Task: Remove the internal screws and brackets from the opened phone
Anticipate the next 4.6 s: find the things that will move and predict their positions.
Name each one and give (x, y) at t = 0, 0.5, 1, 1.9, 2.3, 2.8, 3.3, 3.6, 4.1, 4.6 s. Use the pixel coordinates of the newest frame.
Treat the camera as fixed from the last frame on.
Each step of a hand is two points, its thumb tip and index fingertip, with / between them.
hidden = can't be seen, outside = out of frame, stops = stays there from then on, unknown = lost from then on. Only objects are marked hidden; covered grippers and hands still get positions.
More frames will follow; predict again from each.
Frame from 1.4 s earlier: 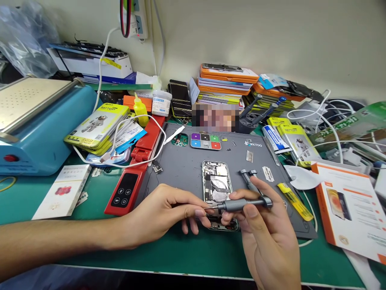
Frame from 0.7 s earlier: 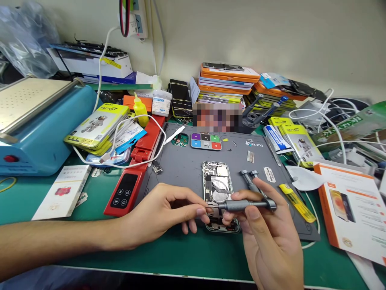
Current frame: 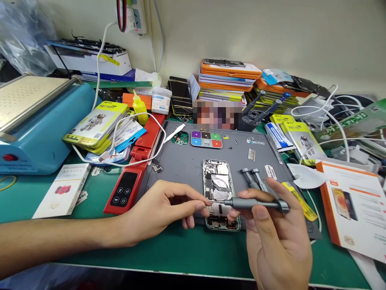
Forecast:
grey precision screwdriver: (253, 204) (251, 204) (248, 204) (277, 215) (248, 216) (243, 215) (233, 216) stops
left hand: (207, 203)/(212, 206) (207, 204)/(213, 206) (207, 207)/(211, 208) (199, 231)/(211, 223) (194, 219)/(209, 212) (197, 219)/(209, 211) (199, 221)/(210, 213) stops
right hand: (260, 200)/(265, 180) (256, 201)/(262, 180) (255, 200)/(259, 179) (264, 208)/(306, 196) (232, 214)/(266, 201) (228, 214)/(261, 205) (234, 216)/(246, 205) (239, 218)/(246, 207) (243, 216)/(251, 205) (246, 216)/(254, 205)

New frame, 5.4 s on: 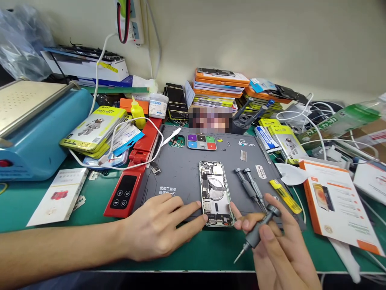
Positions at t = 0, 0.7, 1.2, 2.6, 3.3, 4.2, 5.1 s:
grey precision screwdriver: (258, 231) (249, 224) (246, 207) (235, 212) stops
left hand: (195, 228)/(205, 217) (193, 224)/(201, 213) (203, 219)/(207, 230) (203, 228)/(212, 233) (207, 240)/(213, 243) (206, 238)/(212, 244) (205, 238)/(212, 248)
right hand: (262, 221)/(263, 192) (256, 216)/(256, 190) (250, 204)/(269, 184) (239, 209)/(250, 189) (238, 208)/(244, 188) (239, 205)/(244, 186) (239, 204)/(242, 184)

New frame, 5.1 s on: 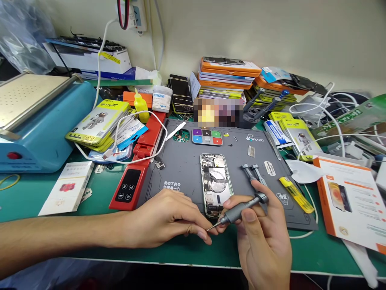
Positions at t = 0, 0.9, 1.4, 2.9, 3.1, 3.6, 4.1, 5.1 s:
grey precision screwdriver: (240, 210) (238, 210) (237, 209) (236, 211) (236, 211) (236, 211) (243, 210) (230, 199)
left hand: (211, 236)/(218, 245) (210, 238)/(220, 243) (208, 237)/(218, 241) (213, 242)/(221, 246) (213, 244)/(221, 246) (212, 246)/(219, 247) (212, 243)/(220, 242) (210, 243)/(209, 243)
right hand: (248, 202)/(251, 182) (246, 201)/(249, 181) (244, 200)/(248, 180) (243, 201)/(245, 180) (242, 200)/(245, 180) (244, 203)/(245, 182) (254, 200)/(253, 180) (223, 196)/(238, 172)

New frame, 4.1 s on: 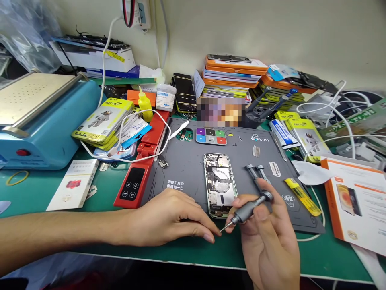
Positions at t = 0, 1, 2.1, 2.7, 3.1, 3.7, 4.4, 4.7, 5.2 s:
grey precision screwdriver: (248, 209) (235, 198) (228, 204) (230, 200) (231, 200) (353, 224) (293, 191) (281, 181) (268, 187)
grey precision screwdriver: (253, 176) (253, 176) (253, 176) (253, 176) (253, 176) (253, 176) (253, 176) (260, 182) (284, 203)
small black and silver phone part: (163, 163) (163, 163) (163, 163) (163, 163) (163, 163) (166, 164) (170, 166) (190, 175) (186, 180)
left hand: (216, 242)/(224, 241) (214, 242)/(213, 241) (215, 241)/(213, 245) (215, 244)/(213, 244) (215, 244)/(212, 244) (185, 200)/(191, 203) (175, 169)/(174, 168) (191, 180)/(194, 177) (188, 174)/(186, 177)
right hand: (259, 199)/(259, 179) (227, 195)/(244, 171) (237, 207)/(241, 193) (228, 205)/(242, 189) (226, 202)/(240, 186) (336, 209)/outside (290, 184)/(284, 175) (265, 184)/(263, 179) (281, 205)/(281, 196)

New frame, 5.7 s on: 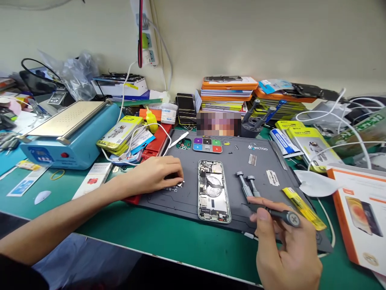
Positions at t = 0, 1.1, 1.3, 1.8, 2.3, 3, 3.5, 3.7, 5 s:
grey precision screwdriver: (274, 213) (273, 212) (272, 212) (271, 215) (271, 216) (273, 216) (275, 214) (280, 216) (247, 196)
small black and silver phone part: (178, 182) (176, 181) (182, 191) (221, 214) hidden hidden hidden hidden hidden
left hand: (182, 178)/(179, 181) (180, 180)/(180, 178) (184, 194)/(182, 190) (226, 226)/(218, 211) (225, 216)/(224, 214) (218, 228)/(226, 221) (209, 234)/(224, 222) (207, 234)/(221, 223) (209, 225)/(215, 219)
right hand: (257, 208)/(260, 200) (257, 209)/(268, 193) (258, 211)/(269, 192) (260, 213)/(268, 192) (259, 213)/(269, 192) (261, 213)/(271, 192) (258, 211)/(270, 193) (258, 209)/(273, 192) (243, 194)/(253, 179)

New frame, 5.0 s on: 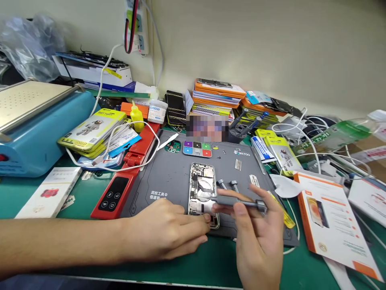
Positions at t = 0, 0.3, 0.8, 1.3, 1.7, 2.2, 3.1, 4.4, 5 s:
grey precision screwdriver: (238, 202) (243, 222) (230, 217) (229, 218) (228, 218) (229, 219) (228, 218) (235, 211) (220, 207)
left hand: (203, 237)/(208, 229) (207, 238)/(211, 225) (207, 237)/(209, 223) (206, 239)/(208, 225) (206, 240)/(208, 226) (208, 242)/(209, 228) (206, 245)/(210, 228) (197, 257)/(210, 235) (198, 256)/(205, 235)
right hand: (238, 203)/(245, 186) (254, 215)/(255, 197) (240, 210)/(240, 192) (238, 211)/(240, 192) (238, 212)/(240, 193) (238, 213)/(239, 192) (237, 213)/(239, 192) (226, 210)/(238, 193) (211, 210)/(219, 190)

